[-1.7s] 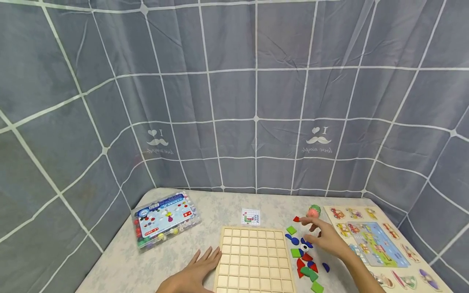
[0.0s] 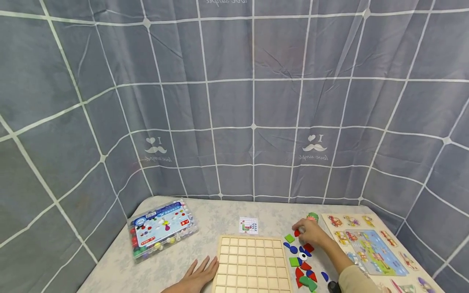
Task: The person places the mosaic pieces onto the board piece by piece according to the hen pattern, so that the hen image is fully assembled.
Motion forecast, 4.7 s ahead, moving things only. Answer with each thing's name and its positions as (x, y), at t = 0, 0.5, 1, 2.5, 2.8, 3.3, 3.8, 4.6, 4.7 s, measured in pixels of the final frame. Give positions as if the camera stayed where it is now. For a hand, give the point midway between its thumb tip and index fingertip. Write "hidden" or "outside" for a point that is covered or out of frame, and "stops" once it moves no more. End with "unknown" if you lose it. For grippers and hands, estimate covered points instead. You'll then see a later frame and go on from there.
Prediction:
red quarter-circle mosaic piece: (297, 233) (297, 234) (297, 234) (253, 237) (245, 241) (235, 247) stops
right hand: (294, 235) (295, 236) (294, 238) (249, 240) (242, 243) (233, 250) stops

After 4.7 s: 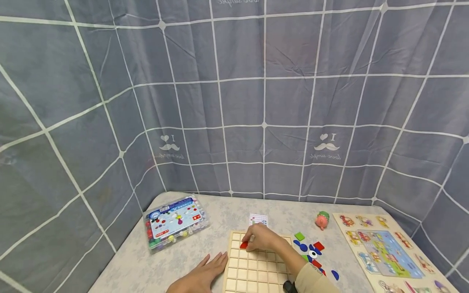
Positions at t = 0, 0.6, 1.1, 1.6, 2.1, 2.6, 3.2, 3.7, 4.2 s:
right hand: (242, 248) (258, 242) (274, 245) (294, 253) (310, 257) (311, 259) (314, 260) stops

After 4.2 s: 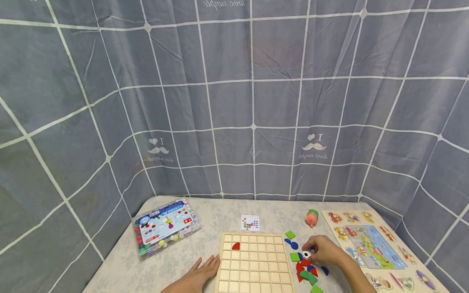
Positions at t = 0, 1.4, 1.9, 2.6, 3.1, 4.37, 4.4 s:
round white eye mosaic piece: (306, 255) (284, 248) (270, 248) (252, 250) (241, 250) (235, 254) (235, 254)
right hand: (304, 258) (281, 251) (266, 251) (248, 254) (238, 255) (232, 259) (232, 259)

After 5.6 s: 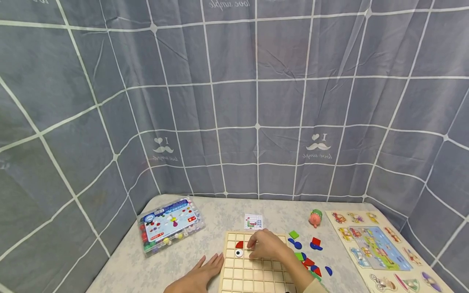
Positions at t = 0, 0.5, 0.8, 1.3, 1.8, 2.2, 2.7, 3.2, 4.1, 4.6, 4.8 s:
right hand: (247, 256) (258, 255) (266, 257) (282, 261) (298, 264) (310, 269) (313, 270) (317, 273) stops

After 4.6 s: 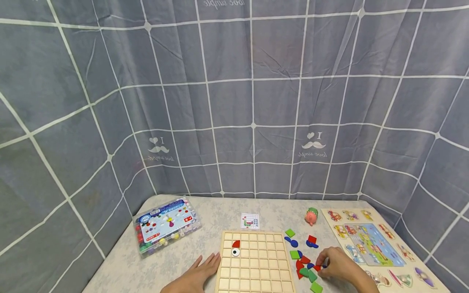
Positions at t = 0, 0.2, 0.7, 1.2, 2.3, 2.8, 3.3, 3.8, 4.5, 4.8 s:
red triangle mosaic piece: (317, 268) (317, 267) (314, 263) (297, 256) (261, 249) (247, 247) (236, 248) (225, 252) stops
right hand: (316, 272) (315, 271) (312, 268) (294, 261) (259, 253) (245, 252) (235, 252) (224, 256) stops

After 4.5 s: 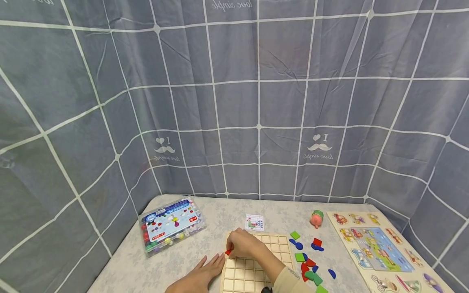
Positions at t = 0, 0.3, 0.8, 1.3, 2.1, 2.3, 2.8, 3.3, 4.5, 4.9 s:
right hand: (227, 257) (229, 257) (231, 257) (231, 257) (233, 254) (237, 253) (250, 250) (259, 243) (289, 232) (291, 234)

